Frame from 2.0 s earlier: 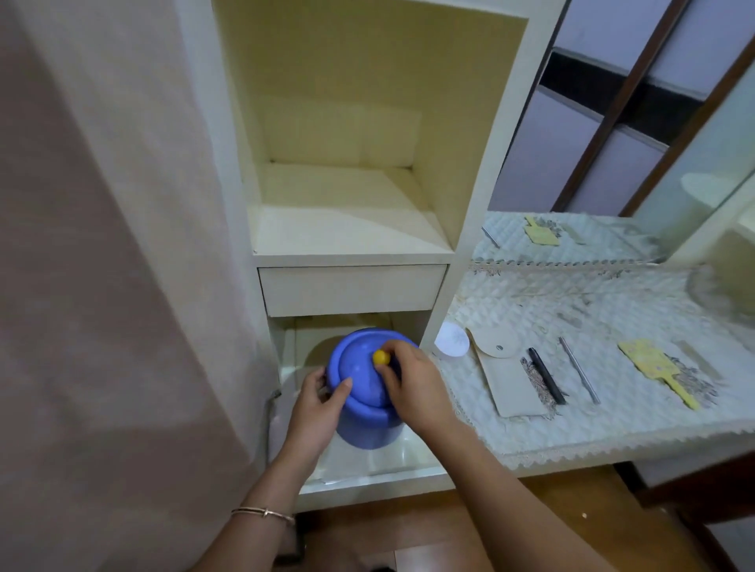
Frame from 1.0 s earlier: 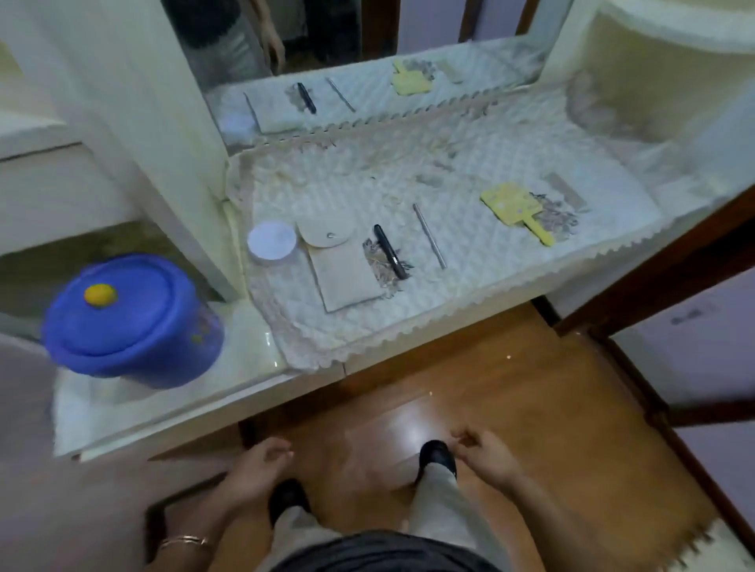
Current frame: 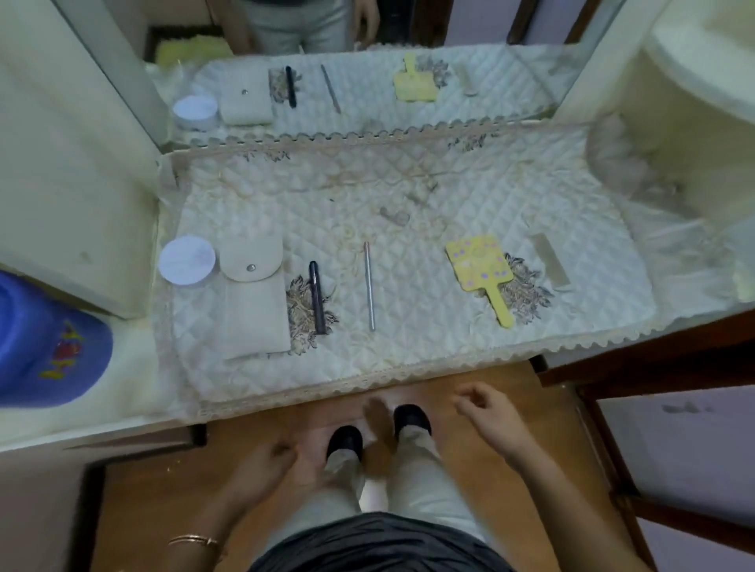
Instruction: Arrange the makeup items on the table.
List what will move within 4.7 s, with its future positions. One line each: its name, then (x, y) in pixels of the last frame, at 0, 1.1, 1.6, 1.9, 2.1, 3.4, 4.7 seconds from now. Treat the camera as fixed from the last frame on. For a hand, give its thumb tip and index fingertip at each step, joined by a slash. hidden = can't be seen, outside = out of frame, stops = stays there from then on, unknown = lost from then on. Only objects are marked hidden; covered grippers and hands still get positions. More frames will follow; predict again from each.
thin silver makeup pencil: (369, 287) (425, 250) (438, 242) (419, 269) (430, 284) (435, 294) (435, 294)
small silver pencil cap: hidden hidden (452, 220) (461, 240) (446, 280) hidden hidden
black makeup pen: (316, 297) (316, 297) (316, 297) (316, 297) (316, 297) (392, 255) (425, 299)
left hand: (302, 452)/(307, 454) (418, 270)/(419, 247) (422, 261)/(424, 258) (415, 269)/(411, 264) (429, 278)/(420, 269) (391, 280)/(384, 278) (288, 292)/(242, 282)
right hand: (452, 399)/(451, 394) (456, 220)/(455, 212) (464, 202)/(465, 197) (462, 219)/(462, 218) (442, 262)/(443, 260) (390, 242)/(391, 245) (401, 255)/(395, 245)

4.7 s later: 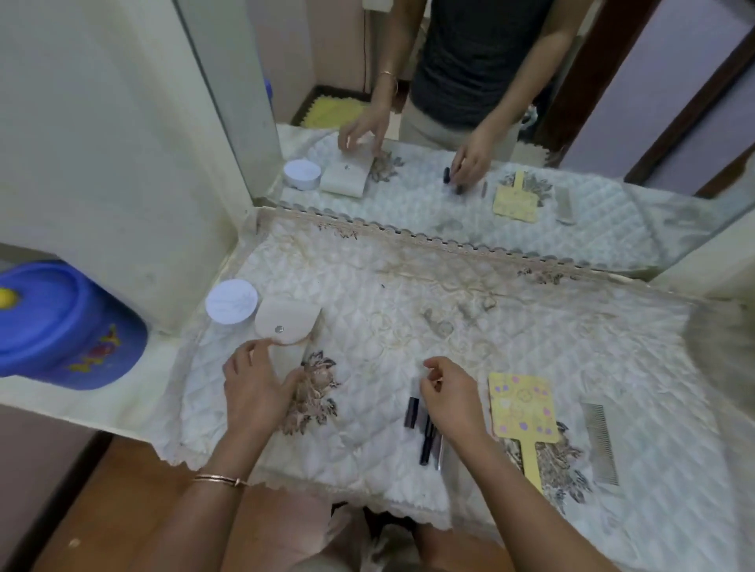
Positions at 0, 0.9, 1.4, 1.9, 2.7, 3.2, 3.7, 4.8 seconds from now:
cream brush pouch with snap flap: (278, 351) (276, 366) (350, 402) (393, 418) (260, 391) (303, 406) (326, 423) (292, 411)
black makeup pen: (428, 436) (427, 420) stops
pair of silver makeup brushes: hidden hidden hidden (426, 358) (388, 386) stops
slim silver makeup brush: hidden hidden hidden hidden hidden hidden (341, 342) (373, 367)
left hand: (301, 367)/(266, 340) (287, 359)/(264, 344) (352, 417)/(351, 381) (392, 432)/(392, 392) (266, 402)/(247, 375) (313, 421)/(294, 389) (334, 430)/(326, 389) (301, 419)/(297, 388)
right hand: (424, 373)/(423, 358) (295, 315)/(295, 320) (428, 318)/(440, 292) (424, 362)/(435, 360) (401, 326)/(407, 325) (371, 315)/(368, 309) (333, 353)/(344, 350) (347, 278)/(353, 257)

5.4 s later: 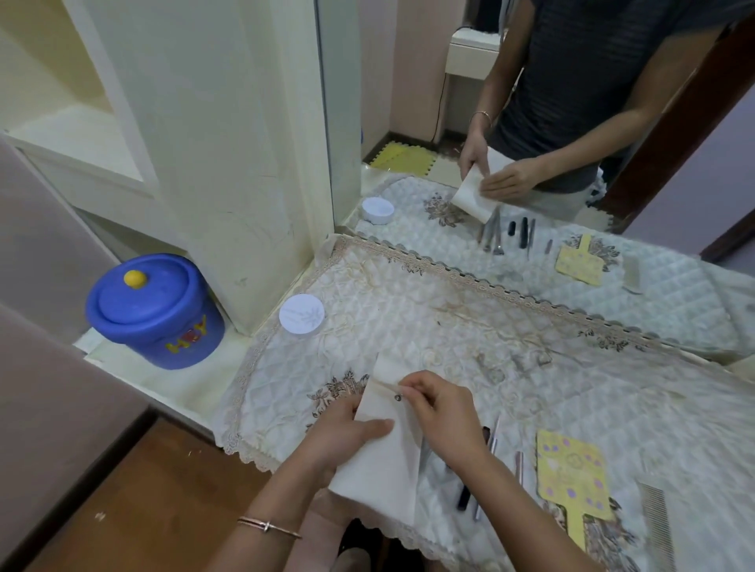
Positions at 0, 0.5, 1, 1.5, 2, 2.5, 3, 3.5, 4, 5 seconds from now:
round white powder compact: (302, 314) (302, 314) (302, 314) (306, 316) (339, 356) (339, 375) (330, 373) (333, 382) (326, 373) (337, 373)
cream brush pouch with snap flap: (385, 442) (397, 449) (381, 416) (366, 402) (352, 413) (352, 413) (352, 413) (366, 401) stops
left hand: (396, 424)/(396, 410) (398, 431)/(397, 416) (360, 402)/(370, 392) (309, 341)/(297, 303) (342, 387)/(349, 326) (338, 409)/(351, 352) (335, 409)/(333, 361) (340, 413)/(329, 354) (335, 400)/(323, 353) (339, 407)/(333, 361)
right hand: (404, 384)/(398, 386) (392, 413)/(386, 395) (370, 438)/(371, 429) (369, 415)/(366, 414) (316, 353)/(350, 323) (334, 355)/(346, 349) (359, 308)/(363, 331) (389, 381)/(417, 369) (352, 397)/(410, 369) (350, 411)/(400, 376)

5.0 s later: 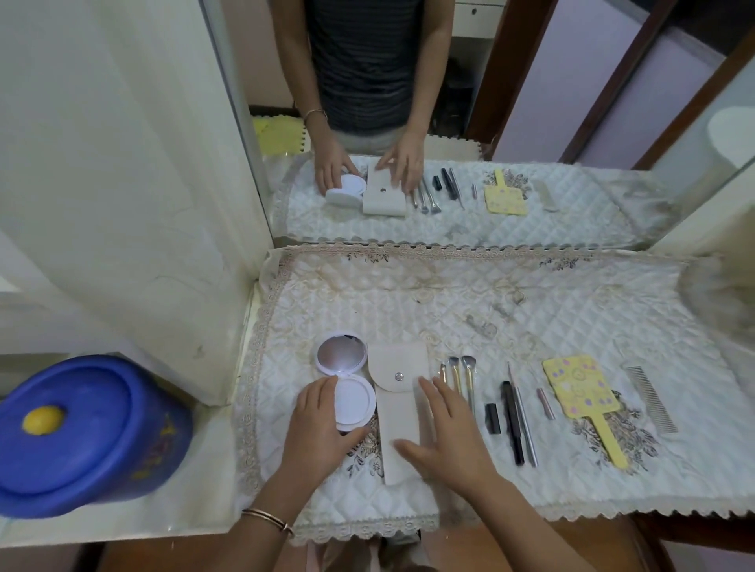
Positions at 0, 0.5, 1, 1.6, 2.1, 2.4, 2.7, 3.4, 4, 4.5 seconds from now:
thin silver makeup pencil: (523, 418) (523, 418) (523, 418) (561, 392) (551, 395) (554, 392) (556, 416) (576, 420) stops
small silver pencil cap: (545, 403) (545, 403) (545, 403) (545, 403) (545, 403) (545, 403) (545, 403) (544, 400) (508, 398) (507, 399)
black makeup pen: (512, 422) (512, 422) (512, 422) (530, 419) (507, 397) (512, 411) (497, 412) (489, 411) (489, 411) (511, 414)
short black pen cap: (492, 419) (492, 419) (492, 419) (492, 419) (478, 420) (478, 415) (478, 409) hidden hidden hidden
pair of silver makeup brushes: (465, 395) (465, 395) (469, 406) (474, 382) stops
left hand: (368, 432)/(335, 388) (369, 437)/(335, 393) (468, 435)/(460, 379) (488, 421)/(452, 416) (491, 438)/(463, 409) (493, 438)/(482, 416) (487, 417)/(483, 372) (500, 430)/(490, 401) (480, 426)/(492, 405) (503, 410)/(499, 414)
right hand: (392, 434)/(418, 373) (390, 437)/(422, 391) (469, 418)/(465, 406) (506, 400)/(503, 381) (491, 403)/(495, 385) (504, 403)/(505, 397) (494, 403)/(496, 403) (547, 401)/(541, 386) (511, 398)/(506, 392) (523, 402)/(514, 392)

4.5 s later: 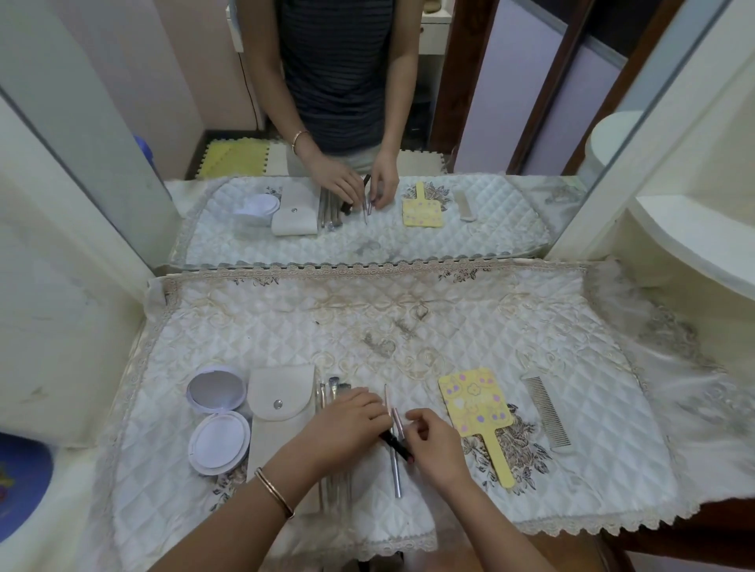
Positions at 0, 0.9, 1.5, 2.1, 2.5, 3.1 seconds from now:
black makeup pen: (389, 439) (373, 431) (371, 408) stops
yellow hand mirror: (475, 403) (475, 403) (475, 399) (419, 412) stops
pale translucent comb: (549, 413) (549, 413) (549, 413) (549, 413) (537, 393) (460, 413)
left hand: (379, 435)/(380, 439) (378, 424)/(362, 416) (387, 466)/(384, 435) (380, 470)/(380, 430) (406, 449)/(397, 419) (424, 460)/(401, 427)
right hand: (410, 424)/(404, 413) (396, 422)/(395, 418) (443, 416)/(444, 403) (395, 431)/(426, 398) (505, 413)/(528, 389) (462, 420)/(465, 395)

